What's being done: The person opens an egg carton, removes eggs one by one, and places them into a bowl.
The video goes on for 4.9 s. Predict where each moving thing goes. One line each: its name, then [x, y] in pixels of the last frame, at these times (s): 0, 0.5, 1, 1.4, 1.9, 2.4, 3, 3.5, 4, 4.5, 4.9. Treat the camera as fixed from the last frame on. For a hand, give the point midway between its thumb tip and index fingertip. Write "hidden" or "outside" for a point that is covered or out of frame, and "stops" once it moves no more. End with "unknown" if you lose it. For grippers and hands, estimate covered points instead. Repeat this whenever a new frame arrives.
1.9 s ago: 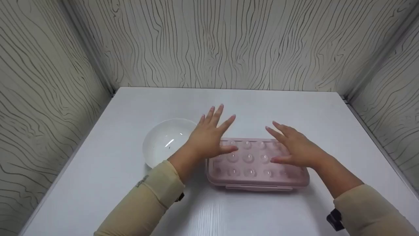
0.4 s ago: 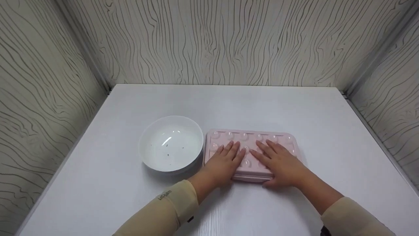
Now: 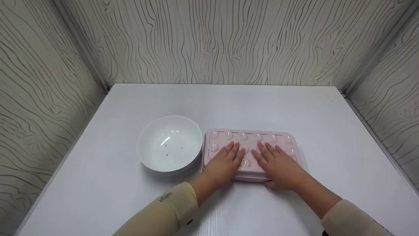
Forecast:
pink egg carton lid: [250, 152] [250, 152] [250, 151] [249, 151] [250, 152] [250, 152] [249, 152] [250, 151] [252, 141] [254, 131] [253, 122]
right hand: [263, 173] [264, 173] [264, 172] [263, 173] [264, 172] [263, 173] [262, 174] [265, 170] [279, 152] [294, 136] [305, 121]

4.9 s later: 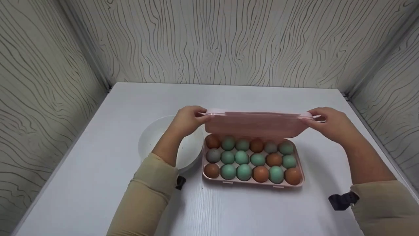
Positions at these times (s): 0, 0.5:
left hand: [216, 121] [214, 112]
right hand: [308, 123] [307, 113]

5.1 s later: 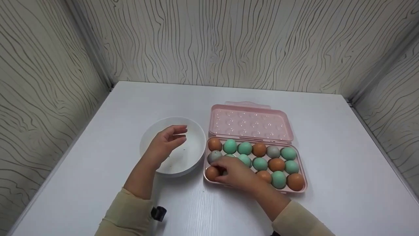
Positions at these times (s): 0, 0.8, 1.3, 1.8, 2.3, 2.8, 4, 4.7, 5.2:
brown egg: [212, 173] [214, 169] [212, 145] [204, 140] [201, 138] [183, 134] [185, 148] [187, 148] [189, 150]
left hand: [192, 139] [194, 143] [204, 145] [210, 145] [209, 144] [192, 140] [192, 155] [195, 155] [195, 155]
right hand: [216, 180] [218, 173] [216, 150] [208, 146] [207, 144] [215, 139] [223, 136] stops

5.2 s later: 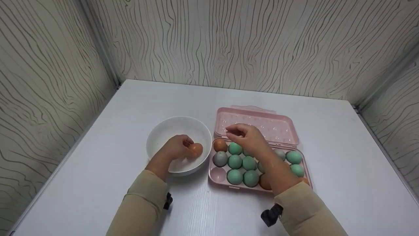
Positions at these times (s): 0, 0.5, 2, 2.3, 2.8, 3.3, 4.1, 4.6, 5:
pale gray egg: [220, 159] [220, 159] [220, 159] [220, 159] [220, 159] [220, 158] [223, 151] [229, 138] [225, 136]
left hand: [201, 155] [198, 150] [210, 135] [211, 136] [210, 137] [210, 139] [212, 142] [216, 142] [223, 143]
right hand: [231, 138] [233, 138] [235, 144] [229, 152] [225, 159] [225, 165] [227, 156] [233, 143] [229, 141]

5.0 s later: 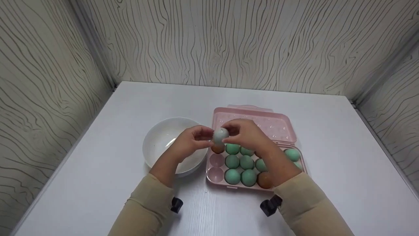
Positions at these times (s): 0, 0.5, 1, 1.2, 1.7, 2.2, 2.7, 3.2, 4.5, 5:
pale gray egg: [221, 136] [215, 134] [205, 135] [200, 137] [194, 147] [196, 153] [195, 154] [195, 156] [187, 155] [187, 155]
left hand: [220, 143] [221, 140] [213, 142] [208, 144] [201, 154] [203, 161] [201, 162] [199, 160] [202, 141] [203, 139]
right hand: [225, 141] [219, 140] [219, 136] [224, 133] [230, 133] [230, 134] [228, 135] [229, 136] [234, 139] [230, 143]

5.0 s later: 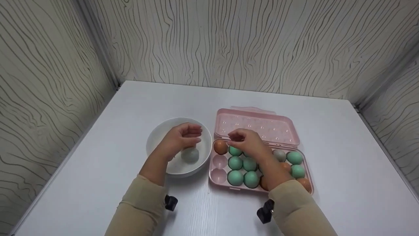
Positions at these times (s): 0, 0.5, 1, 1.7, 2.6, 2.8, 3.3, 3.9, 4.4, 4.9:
brown egg: [221, 147] [221, 147] [220, 146] [221, 146] [218, 133] [216, 133] [213, 133] [198, 135] [200, 140] [203, 141]
left hand: [206, 139] [207, 140] [208, 141] [210, 143] [216, 142] [218, 141] [221, 140] [207, 141] [208, 147] [210, 148]
right hand: [233, 144] [228, 147] [224, 152] [223, 152] [221, 138] [219, 139] [217, 139] [221, 136] [225, 135] [225, 137]

